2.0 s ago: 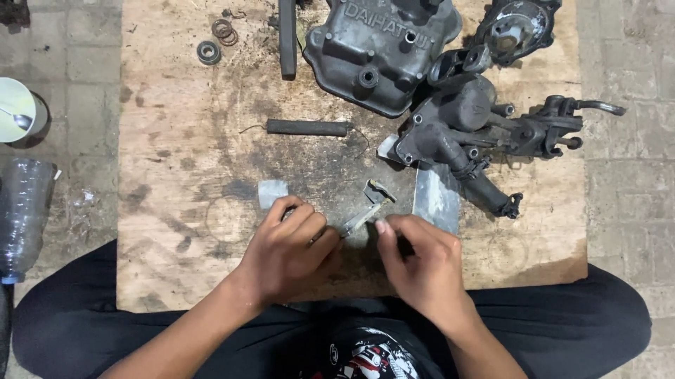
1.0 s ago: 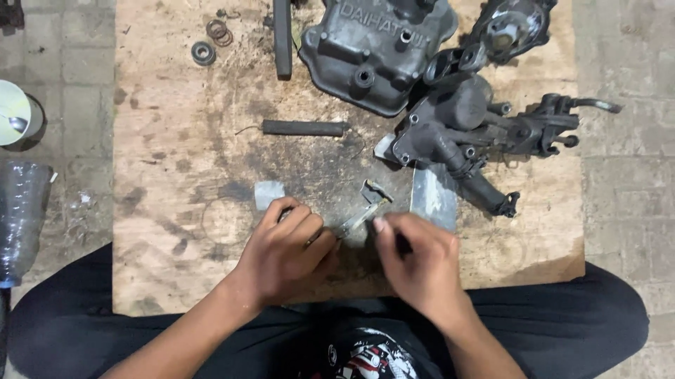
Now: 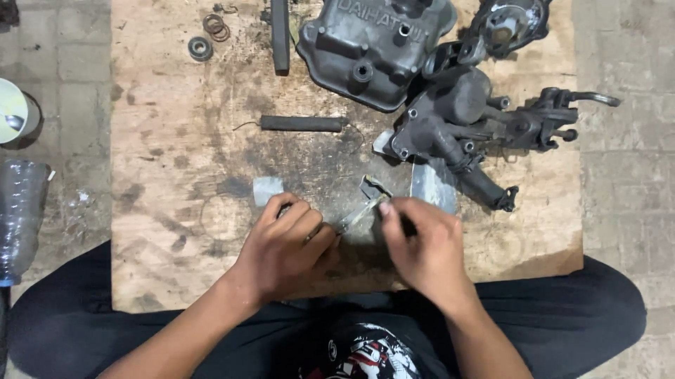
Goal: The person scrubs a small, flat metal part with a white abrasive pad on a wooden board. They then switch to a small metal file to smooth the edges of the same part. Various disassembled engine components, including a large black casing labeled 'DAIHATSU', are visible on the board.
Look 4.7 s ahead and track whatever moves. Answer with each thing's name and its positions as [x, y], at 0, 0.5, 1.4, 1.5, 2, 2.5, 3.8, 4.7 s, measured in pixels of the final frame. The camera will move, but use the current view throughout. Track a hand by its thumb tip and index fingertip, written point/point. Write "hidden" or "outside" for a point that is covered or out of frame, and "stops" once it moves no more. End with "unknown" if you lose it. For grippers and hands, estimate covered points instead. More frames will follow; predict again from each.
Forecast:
right hand: [385, 208]/[381, 214] [389, 206]/[384, 214] [387, 198]/[382, 209] [391, 195]/[386, 206] [392, 196]/[385, 214] [392, 199]/[382, 216] [384, 200]/[378, 220] [385, 202]/[381, 224]

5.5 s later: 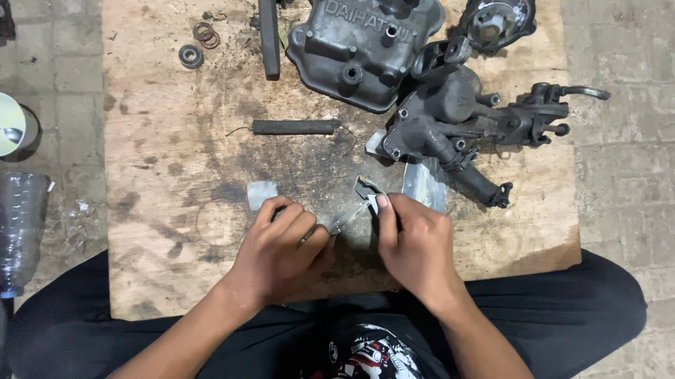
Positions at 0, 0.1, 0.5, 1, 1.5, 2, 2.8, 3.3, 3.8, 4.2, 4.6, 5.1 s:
small folded abrasive pad: [373, 202] [374, 203] [376, 200] [370, 209] [376, 204] [372, 211] stops
right hand: [383, 199]/[379, 215] [384, 199]/[377, 215] [387, 194]/[381, 213] [380, 203]/[374, 222] [387, 201]/[381, 221] [377, 205]/[373, 217] stops

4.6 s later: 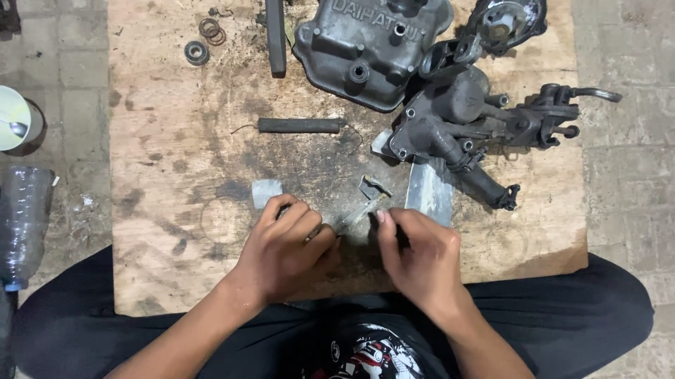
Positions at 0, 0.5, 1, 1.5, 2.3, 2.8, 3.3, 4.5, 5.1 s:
left hand: [336, 234]/[321, 238] [336, 235]/[321, 237] [336, 236]/[320, 236] [333, 248]/[326, 236] [336, 243]/[322, 240] [341, 238]/[333, 234] [342, 241]/[332, 235] stops
right hand: [379, 212]/[377, 223] [383, 210]/[380, 221] [381, 212]/[378, 223] [374, 225]/[374, 228] [378, 221]/[375, 223] [384, 214]/[378, 217] [382, 219]/[376, 222] stops

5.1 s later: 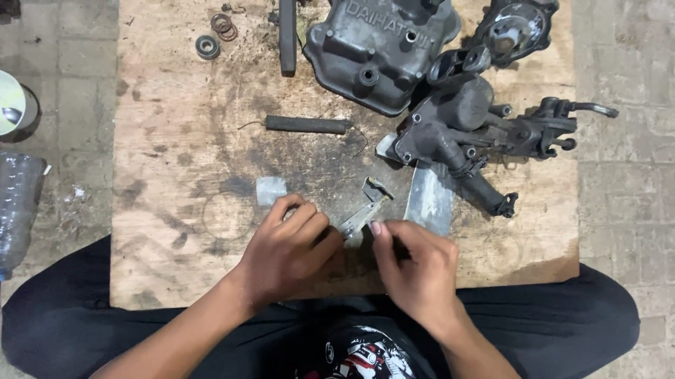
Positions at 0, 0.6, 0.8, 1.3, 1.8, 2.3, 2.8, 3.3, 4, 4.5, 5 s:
right hand: [381, 228]/[376, 228] [379, 228]/[372, 230] [379, 228]/[375, 230] [377, 232]/[375, 236] [377, 226]/[373, 229] [383, 217]/[377, 231] [388, 216]/[380, 230] [379, 225]/[380, 228] [380, 229]/[382, 231] stops

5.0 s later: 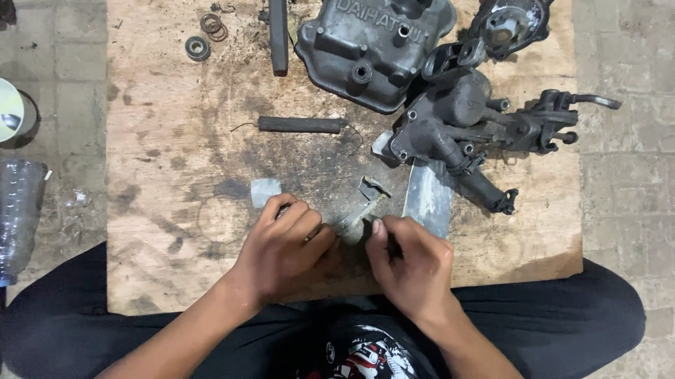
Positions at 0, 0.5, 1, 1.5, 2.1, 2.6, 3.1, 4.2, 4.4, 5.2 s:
small folded abrasive pad: [369, 223] [367, 229] stops
right hand: [377, 230]/[375, 228] [372, 232]/[371, 231] [371, 236]/[372, 231] [369, 233]/[367, 233] [370, 234]/[365, 231] [370, 236]/[371, 236] stops

